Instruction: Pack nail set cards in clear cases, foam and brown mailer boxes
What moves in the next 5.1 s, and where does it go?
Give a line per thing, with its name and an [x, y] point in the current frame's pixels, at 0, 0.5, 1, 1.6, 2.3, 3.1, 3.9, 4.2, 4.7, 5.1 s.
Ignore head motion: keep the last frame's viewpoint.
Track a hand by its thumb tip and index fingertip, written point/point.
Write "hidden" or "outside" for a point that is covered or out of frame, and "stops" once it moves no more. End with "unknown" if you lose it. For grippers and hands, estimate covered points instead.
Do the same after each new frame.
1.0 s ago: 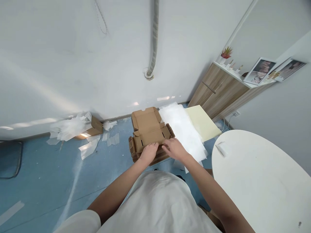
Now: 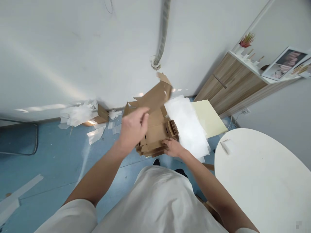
brown cardboard mailer box: [150, 104] [159, 124] [167, 127] [240, 156] [262, 201] [259, 198] [263, 200] stops
left hand: [146, 118]/[149, 111] [161, 149]/[168, 147] [159, 141]/[149, 127] [211, 149]/[209, 143] [245, 182]/[241, 176] [235, 192]/[239, 193] [243, 194]/[262, 194] stops
right hand: [165, 150]/[162, 142] [173, 129]/[173, 124] [193, 130]/[190, 118] [270, 187]/[265, 178] outside/[273, 232] [285, 220]/[280, 220] [285, 225]/[284, 225] outside [283, 220]/[282, 219] [256, 216]/[272, 208]

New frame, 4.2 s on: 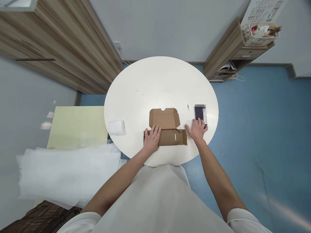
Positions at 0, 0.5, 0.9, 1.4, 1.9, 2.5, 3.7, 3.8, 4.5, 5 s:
brown cardboard mailer box: [166, 129] [165, 129] [164, 130] [164, 130] [162, 130] [158, 132] stops
left hand: [157, 144]/[161, 128] [157, 145]/[161, 129] [158, 145]/[162, 130] [149, 147]/[140, 133] [148, 143]/[146, 135] [147, 141]/[147, 138] [151, 155]/[148, 133] stops
right hand: [187, 125]/[192, 121] [178, 127]/[180, 121] [170, 148]/[170, 128] [170, 147]/[170, 128] [166, 149]/[167, 129] [163, 154]/[162, 131] [162, 153]/[160, 133] [162, 153]/[160, 133] [172, 142]/[176, 134] [167, 142]/[169, 138]

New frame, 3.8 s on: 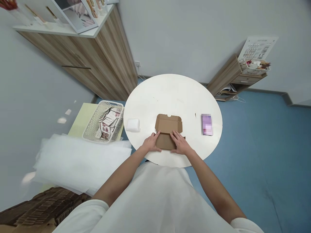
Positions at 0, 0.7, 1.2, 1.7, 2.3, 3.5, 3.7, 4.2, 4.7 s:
brown cardboard mailer box: [168, 133] [169, 133] [168, 133] [169, 133] [176, 130] stops
white foam-wrapped case: [133, 124] [133, 124] [133, 124] [133, 124] [133, 124] [133, 124] [133, 124] [138, 128] [164, 129]
left hand: [161, 151]/[160, 131] [161, 152]/[160, 131] [161, 152]/[160, 131] [162, 152]/[161, 131] [171, 147]/[164, 130] [160, 139]/[157, 134] [147, 132]/[141, 126] [139, 130]/[133, 125] [160, 135]/[158, 127]
right hand: [171, 152]/[171, 134] [181, 142]/[184, 138] [177, 142]/[178, 140] [179, 144]/[181, 144] [184, 140]/[186, 140] [187, 139]/[188, 137] [172, 137]/[173, 135] [143, 132]/[144, 128] [167, 136]/[167, 132]

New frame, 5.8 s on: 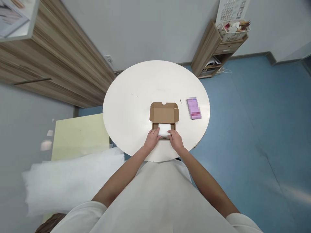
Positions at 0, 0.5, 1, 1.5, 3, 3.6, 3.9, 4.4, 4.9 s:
white foam-wrapped case: [165, 130] [163, 132] [162, 132] [162, 132] [160, 132] [161, 135] [162, 138] [160, 133] [159, 134]
left hand: [159, 136]/[160, 129] [157, 138]/[157, 125] [157, 139]/[159, 132] [159, 138]/[159, 129] [159, 130]/[159, 130] [164, 139]/[163, 130] [165, 139]/[164, 131] [160, 132]/[161, 129] [159, 130]/[159, 129]
right hand: [170, 136]/[167, 132] [169, 138]/[166, 132] [171, 138]/[166, 134] [165, 137]/[166, 130] [162, 136]/[164, 129] [167, 137]/[166, 128] [165, 132]/[162, 131] [166, 138]/[159, 131] [169, 136]/[166, 130]

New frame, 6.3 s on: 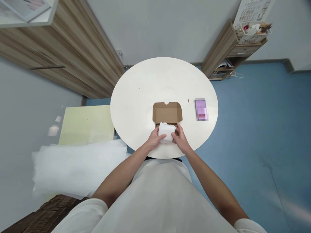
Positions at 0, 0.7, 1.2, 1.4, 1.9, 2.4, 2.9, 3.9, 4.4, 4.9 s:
brown cardboard mailer box: [167, 119] [167, 119] [167, 119] [167, 119] [167, 118] [168, 124] [168, 132] [170, 131] [176, 127] [185, 125]
left hand: [167, 134]/[164, 128] [163, 133]/[161, 125] [161, 136]/[161, 127] [158, 129]/[156, 122] [151, 114]/[158, 115] [150, 119]/[157, 118] [157, 131]/[159, 127] [161, 141]/[157, 130] [165, 129]/[165, 128] [174, 121]/[168, 127]
right hand: [172, 135]/[175, 125] [169, 130]/[170, 125] [168, 132]/[169, 126] [177, 126]/[179, 122] [187, 112]/[178, 114] [188, 121]/[179, 119] [186, 129]/[180, 127] [179, 142]/[184, 134] [189, 132]/[186, 131] [196, 126]/[196, 135]

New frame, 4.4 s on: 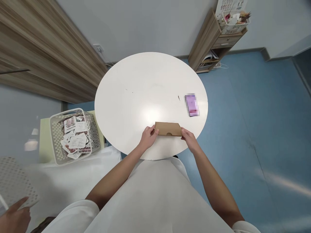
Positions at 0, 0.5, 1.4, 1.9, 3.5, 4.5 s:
brown cardboard mailer box: [168, 129] [177, 126] [172, 125] [158, 129] [217, 137] [209, 134]
left hand: [157, 130]/[157, 129] [166, 121]/[161, 128] [162, 128]/[163, 125] [149, 135]/[147, 126] [212, 142]/[206, 132] [204, 143]/[198, 135]
right hand: [182, 130]/[179, 129] [188, 123]/[189, 132] [186, 129]/[185, 125] [171, 132]/[172, 126] [222, 143]/[221, 137] [218, 140]/[216, 135]

